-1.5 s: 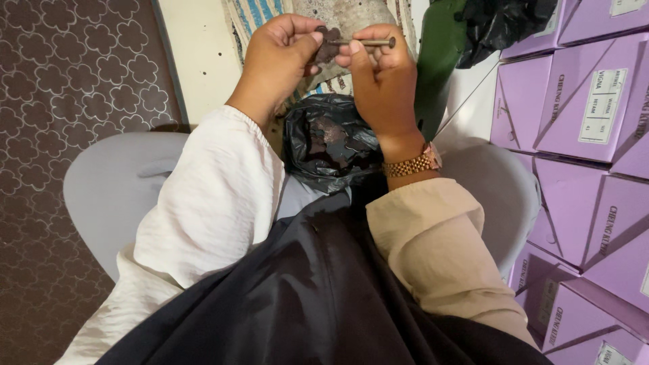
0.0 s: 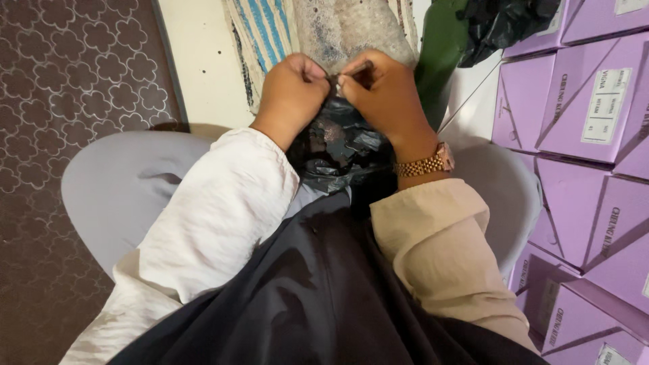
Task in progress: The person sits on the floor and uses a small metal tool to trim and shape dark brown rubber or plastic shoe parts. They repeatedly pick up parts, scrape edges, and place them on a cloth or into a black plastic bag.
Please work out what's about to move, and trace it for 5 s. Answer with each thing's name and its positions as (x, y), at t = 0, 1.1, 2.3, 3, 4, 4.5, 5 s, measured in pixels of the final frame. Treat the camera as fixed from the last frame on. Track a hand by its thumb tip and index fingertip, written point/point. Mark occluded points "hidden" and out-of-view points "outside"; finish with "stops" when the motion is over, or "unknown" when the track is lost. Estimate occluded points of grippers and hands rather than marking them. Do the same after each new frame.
brown flower-shaped cutout: (334, 81) (317, 54) hidden hidden hidden hidden hidden
metal hole punch: (355, 70) (334, 52) (322, 55) (322, 64) (326, 53) (325, 47) (319, 55)
green plastic shoe last: (439, 56) (439, 56) (433, 63) (336, 44) (402, 15) (378, 33) (438, 61)
left hand: (325, 78)/(321, 76) (314, 64)/(314, 33) (327, 54)/(325, 40) (326, 56)/(324, 51) (329, 54)/(330, 42) (329, 48)/(328, 38) (327, 57)/(327, 36)
right hand: (342, 80)/(347, 76) (328, 59)/(332, 48) (391, 93)/(463, 55) (325, 109)/(385, 36) (344, 87)/(445, 12) (349, 95)/(404, 33) (400, 88)/(464, 56)

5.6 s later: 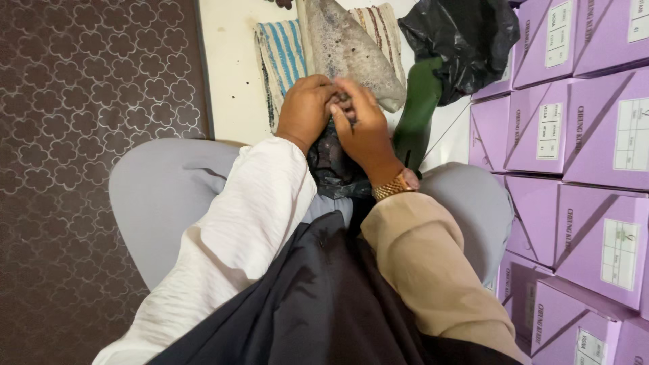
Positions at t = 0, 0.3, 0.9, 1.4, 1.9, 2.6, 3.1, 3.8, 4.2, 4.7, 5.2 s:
brown flower-shaped cutout: (340, 98) (332, 93) (323, 73) (329, 68) (329, 72) (336, 78) (341, 73) (338, 75) (337, 75) (316, 56) (342, 74)
metal hole punch: (342, 96) (352, 98) (355, 87) (353, 83) (351, 91) (339, 92) (339, 86) (337, 92) (337, 91) (332, 117) (360, 94)
left hand: (337, 93)/(343, 84) (337, 98)/(329, 67) (325, 68)/(328, 58) (332, 72)/(330, 63) (326, 67)/(328, 61) (330, 78)/(331, 73) (329, 77)/(329, 72) (331, 73)/(327, 69) (324, 75)/(323, 67) (311, 64)/(308, 55) (329, 82)/(332, 77)
right hand: (335, 107)/(339, 80) (348, 94)/(348, 86) (358, 88)/(356, 78) (357, 89)/(358, 81) (348, 94)/(349, 86) (342, 96)/(342, 99) (348, 86)/(338, 86) (345, 91)/(345, 87) (332, 98)/(339, 89) (330, 135)/(332, 128) (351, 91)/(352, 73)

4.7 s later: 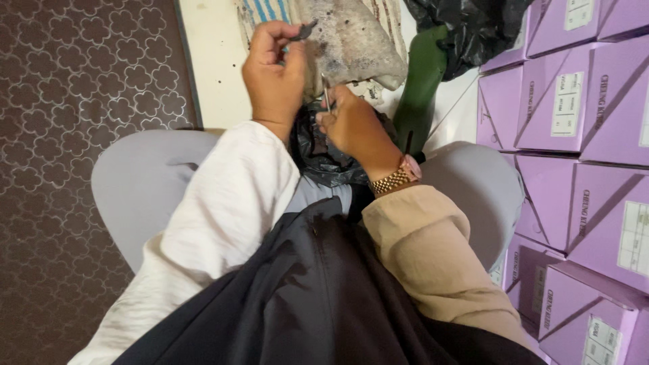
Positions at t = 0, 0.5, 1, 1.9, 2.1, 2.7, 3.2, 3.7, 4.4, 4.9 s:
brown flower-shaped cutout: (304, 30) (333, 49) (341, 52) (341, 55) (337, 61) (344, 75) (344, 59) (342, 47) (346, 56) (343, 66)
metal hole punch: (328, 97) (354, 71) (356, 71) (371, 63) (358, 71) (372, 62) (381, 56) (366, 71) (364, 75) (359, 79)
left hand: (299, 40)/(295, 30) (320, 59)/(322, 54) (329, 65)/(324, 47) (326, 53)/(337, 59) (329, 58)/(338, 63) (334, 64)/(344, 74) (331, 55)/(338, 58) (332, 53)/(335, 55) (341, 64)/(341, 63) (340, 69)/(335, 68)
right hand: (326, 117)/(328, 109) (343, 68)/(344, 47) (349, 71)/(352, 62) (361, 56)/(362, 46) (344, 66)/(345, 53) (351, 55)/(352, 62) (357, 61)/(357, 61) (344, 66)/(343, 60) (345, 66)/(347, 68) (346, 76)/(352, 76)

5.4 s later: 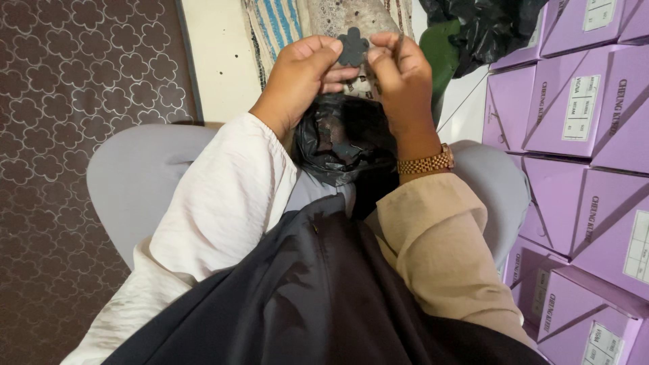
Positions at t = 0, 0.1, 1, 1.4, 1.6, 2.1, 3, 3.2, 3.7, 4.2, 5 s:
brown flower-shaped cutout: (352, 47) (353, 49) (351, 51) (355, 42) (355, 39) (339, 33) hidden hidden hidden hidden hidden
metal hole punch: (396, 47) (392, 49) (391, 54) (376, 74) (373, 76) (391, 59) (408, 31) (398, 51) (377, 121) (397, 71) (397, 68)
brown flower-shaped cutout: hidden hidden hidden hidden hidden hidden hidden hidden hidden (339, 62) (330, 47)
left hand: (335, 44)/(345, 49) (336, 45)/(347, 51) (342, 47)/(350, 52) (332, 42)/(344, 49) (345, 53)/(344, 54) (331, 38)/(327, 29) (340, 68)/(347, 62) (336, 136)/(345, 131) (356, 144)/(356, 140) (336, 67)/(336, 40) (320, 56)/(317, 30)
right hand: (376, 51)/(374, 40) (372, 56)/(368, 46) (366, 56)/(360, 50) (362, 63)/(366, 58) (360, 62)/(366, 57) (380, 56)/(384, 47) (403, 39)/(392, 36) (398, 56)/(388, 56) (377, 129)/(376, 138) (397, 89)/(387, 78) (366, 95)/(399, 53)

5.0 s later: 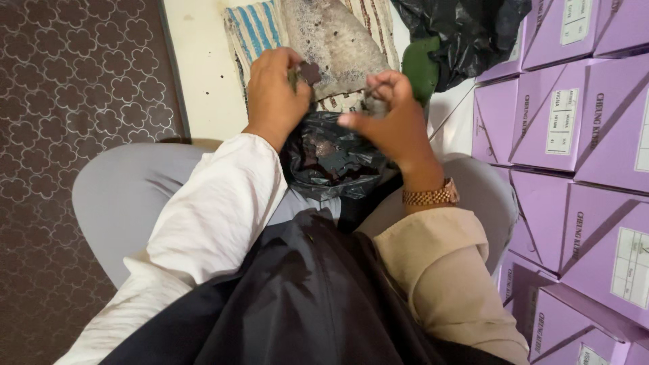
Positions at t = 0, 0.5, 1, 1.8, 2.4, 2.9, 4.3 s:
metal hole punch: (373, 91) (384, 118) (370, 153) (380, 94) (389, 50) (383, 78) (379, 84)
open black plastic bag of cutouts: (334, 155) (346, 161) (349, 181) (335, 171) stops
triangular grey stone slab: (333, 47) (333, 47) (333, 47) (328, 35) (316, 32) (317, 42) (322, 50)
left hand: (302, 80)/(298, 57) (313, 172)/(311, 136) (327, 190)/(338, 172) (314, 85)/(292, 53) (303, 102)/(269, 46) (303, 104)/(282, 58) (299, 71)/(285, 70)
right hand: (344, 118)/(376, 77) (378, 126)/(383, 113) (365, 160)/(369, 147) (391, 98)/(395, 91) (378, 55)/(380, 45) (373, 67)/(373, 63) (358, 65)/(372, 59)

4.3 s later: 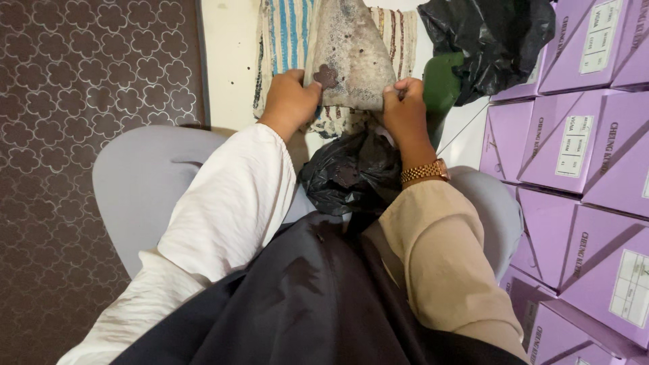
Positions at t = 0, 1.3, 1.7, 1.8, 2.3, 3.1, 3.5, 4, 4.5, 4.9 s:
metal hole punch: (400, 94) hidden (413, 80) (400, 69) (357, 71) (349, 73) (343, 71) (347, 71) stops
left hand: (325, 74)/(310, 72) (323, 54)/(321, 74) (308, 65)/(310, 59) (326, 85)/(317, 67) (329, 87)/(312, 67) (321, 73)/(313, 67) (320, 69)/(309, 61) (337, 70)/(331, 52) (334, 80)/(322, 29) (334, 78)/(326, 33)
right hand: (382, 74)/(395, 70) (391, 70)/(401, 66) (395, 61)/(398, 51) (385, 57)/(377, 48) (349, 59)/(348, 47) (337, 60)/(337, 53) (332, 62)/(333, 57) (332, 62)/(332, 56) (333, 51)/(334, 47) (334, 54)/(336, 47)

